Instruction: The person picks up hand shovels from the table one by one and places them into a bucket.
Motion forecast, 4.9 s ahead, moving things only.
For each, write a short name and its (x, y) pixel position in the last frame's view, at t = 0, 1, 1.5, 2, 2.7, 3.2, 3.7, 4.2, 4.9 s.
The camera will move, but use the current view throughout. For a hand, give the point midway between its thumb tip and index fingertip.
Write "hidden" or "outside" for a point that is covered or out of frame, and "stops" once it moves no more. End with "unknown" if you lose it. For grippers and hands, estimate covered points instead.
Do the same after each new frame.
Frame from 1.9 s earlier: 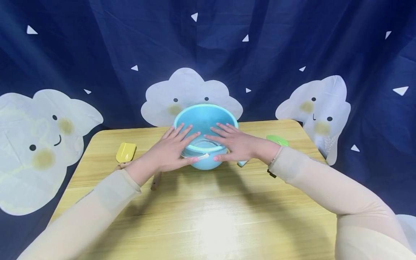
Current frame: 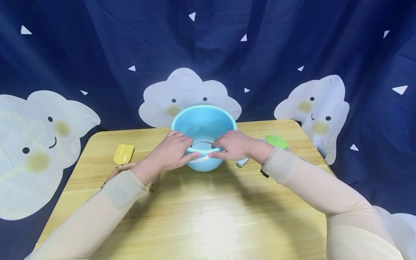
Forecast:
left hand: (192, 153) (191, 161) (191, 165) (191, 166) (193, 160) (169, 141) (150, 140) (131, 143) (127, 158)
right hand: (214, 155) (215, 162) (215, 167) stops

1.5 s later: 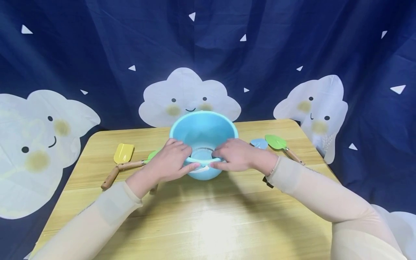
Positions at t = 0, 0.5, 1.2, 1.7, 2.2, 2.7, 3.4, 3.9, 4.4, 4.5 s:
left hand: (191, 164) (191, 165) (192, 159) (169, 140) (150, 139) (131, 142) (127, 157) (134, 161) (134, 165) (134, 166)

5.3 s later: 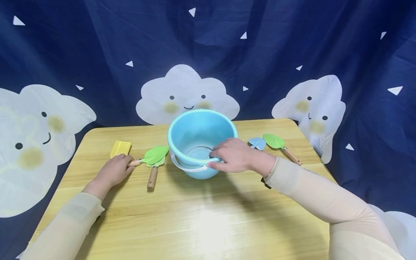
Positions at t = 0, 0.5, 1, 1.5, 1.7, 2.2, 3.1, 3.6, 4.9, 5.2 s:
green leaf-shaped shovel with wooden handle: (142, 160) (143, 160) (144, 160) (145, 156) (147, 154) (149, 149) (142, 135) (138, 128) (161, 110) (167, 117)
left hand: (132, 165) (132, 165) (131, 161) (131, 156) (133, 151) (138, 144) (135, 129) (130, 118) (150, 108) (158, 114)

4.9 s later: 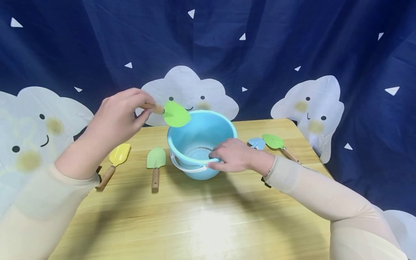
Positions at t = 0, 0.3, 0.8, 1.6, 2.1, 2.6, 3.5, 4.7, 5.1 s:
green leaf-shaped shovel with wooden handle: (164, 111) (171, 118) (179, 132) (186, 144) (188, 149) stops
left hand: (150, 109) (159, 115) (170, 128) (179, 139) (183, 145) (187, 148) (187, 152) (189, 145) (190, 145)

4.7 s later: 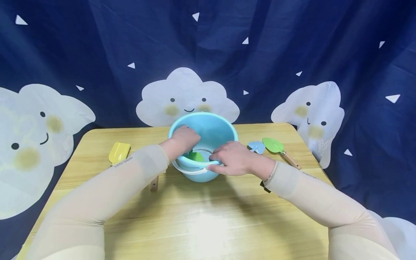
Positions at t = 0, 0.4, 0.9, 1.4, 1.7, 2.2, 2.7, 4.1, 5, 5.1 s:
left hand: (190, 147) (191, 147) (192, 145) (198, 140) (194, 139) (177, 126) (150, 125) (109, 170) (108, 173) (107, 173)

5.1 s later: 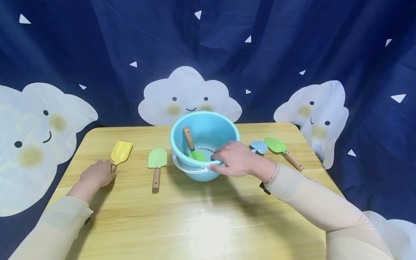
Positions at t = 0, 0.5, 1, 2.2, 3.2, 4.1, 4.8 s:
yellow shovel with wooden handle: (114, 165) (115, 165) (115, 165) (117, 163) (121, 158) (124, 159) (133, 138)
left hand: (109, 172) (110, 174) (108, 174) (107, 171) (113, 160) (116, 157) (128, 134)

